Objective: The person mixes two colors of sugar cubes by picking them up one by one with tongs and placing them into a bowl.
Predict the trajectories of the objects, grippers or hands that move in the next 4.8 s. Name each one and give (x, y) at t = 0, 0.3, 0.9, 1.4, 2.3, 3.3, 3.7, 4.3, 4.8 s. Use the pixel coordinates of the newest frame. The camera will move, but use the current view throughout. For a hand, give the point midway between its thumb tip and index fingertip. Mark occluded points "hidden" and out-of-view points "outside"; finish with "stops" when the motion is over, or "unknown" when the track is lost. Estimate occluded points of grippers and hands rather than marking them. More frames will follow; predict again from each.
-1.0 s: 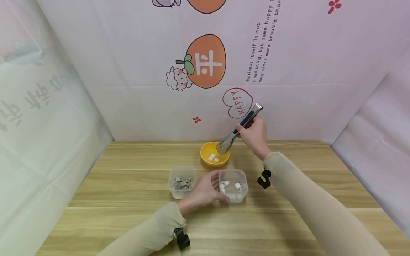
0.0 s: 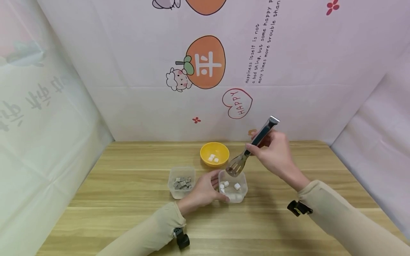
metal tongs with dark grips: (252, 147) (250, 154) (243, 163) (240, 163) (239, 164) (251, 158) (256, 152) (253, 141) (245, 136)
white sugar cube: (226, 183) (226, 183) (226, 183) (226, 183) (230, 184) (230, 183) (231, 177) (226, 164) (222, 157)
right hand: (253, 143) (251, 150) (245, 161) (242, 161) (241, 161) (254, 153) (260, 147) (258, 135) (249, 131)

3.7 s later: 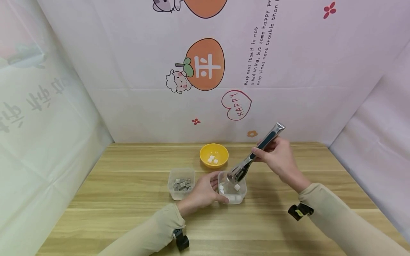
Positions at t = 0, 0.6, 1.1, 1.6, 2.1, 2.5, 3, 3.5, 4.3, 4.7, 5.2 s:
metal tongs with dark grips: (255, 153) (252, 142) (244, 137) (238, 134) (235, 134) (235, 133) (245, 136) (249, 148) (241, 164) (236, 166) (234, 165)
white sugar cube: (230, 178) (226, 165) (221, 158) (218, 156) (217, 157) stops
right hand: (259, 148) (257, 136) (248, 132) (242, 130) (238, 131) (239, 131) (248, 132) (250, 144) (242, 162) (238, 163) (235, 162)

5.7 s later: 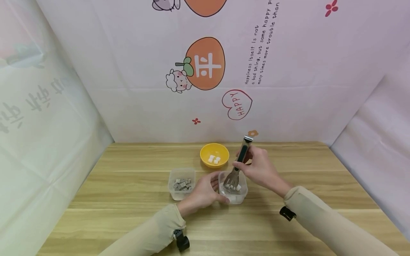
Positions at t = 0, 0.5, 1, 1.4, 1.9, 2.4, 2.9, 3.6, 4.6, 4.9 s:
metal tongs with dark grips: (238, 164) (238, 165) (243, 160) (250, 156) (254, 146) (247, 135) (239, 134) (234, 134) (250, 146) (248, 156)
white sugar cube: (229, 186) (230, 187) (229, 185) (230, 182) (230, 172) (223, 159) (218, 157) (215, 160) stops
right hand: (240, 162) (239, 163) (244, 158) (253, 151) (258, 140) (250, 130) (242, 129) (238, 131) (250, 141) (249, 152)

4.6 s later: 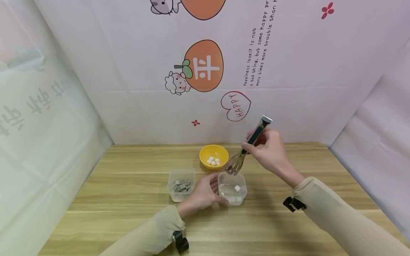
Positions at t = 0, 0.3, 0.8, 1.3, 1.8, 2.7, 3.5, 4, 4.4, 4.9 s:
metal tongs with dark grips: (248, 146) (246, 157) (243, 166) (241, 169) (236, 169) (242, 167) (253, 152) (252, 143) (245, 138) (236, 136)
white sugar cube: (237, 188) (237, 188) (237, 188) (235, 189) (230, 188) (232, 189) (228, 178) (225, 166) (220, 159) (216, 156)
right hand: (248, 142) (247, 153) (243, 163) (241, 168) (236, 168) (243, 164) (256, 146) (256, 137) (248, 132) (239, 131)

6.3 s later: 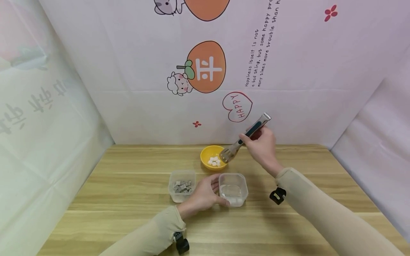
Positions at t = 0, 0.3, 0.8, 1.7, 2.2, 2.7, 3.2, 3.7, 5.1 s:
metal tongs with dark grips: (244, 139) (249, 142) (250, 158) (237, 170) (235, 170) (234, 169) (238, 168) (239, 168) (249, 160)
white sugar cube: (223, 195) (223, 195) (223, 195) (223, 195) (226, 195) (227, 193) (230, 190) (231, 189) (232, 185)
right hand: (248, 134) (252, 137) (252, 154) (238, 168) (234, 168) (235, 166) (239, 164) (239, 166) (251, 155)

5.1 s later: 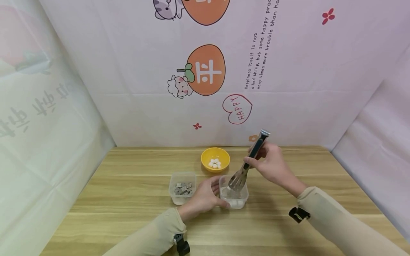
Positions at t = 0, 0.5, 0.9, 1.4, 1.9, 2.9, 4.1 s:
metal tongs with dark grips: (249, 161) (252, 153) (251, 149) (245, 141) (235, 139) (242, 139) (247, 171)
white sugar cube: (232, 187) (227, 179) (224, 176) (220, 165) (216, 164) stops
right hand: (251, 157) (254, 147) (253, 142) (248, 135) (238, 134) (245, 133) (248, 166)

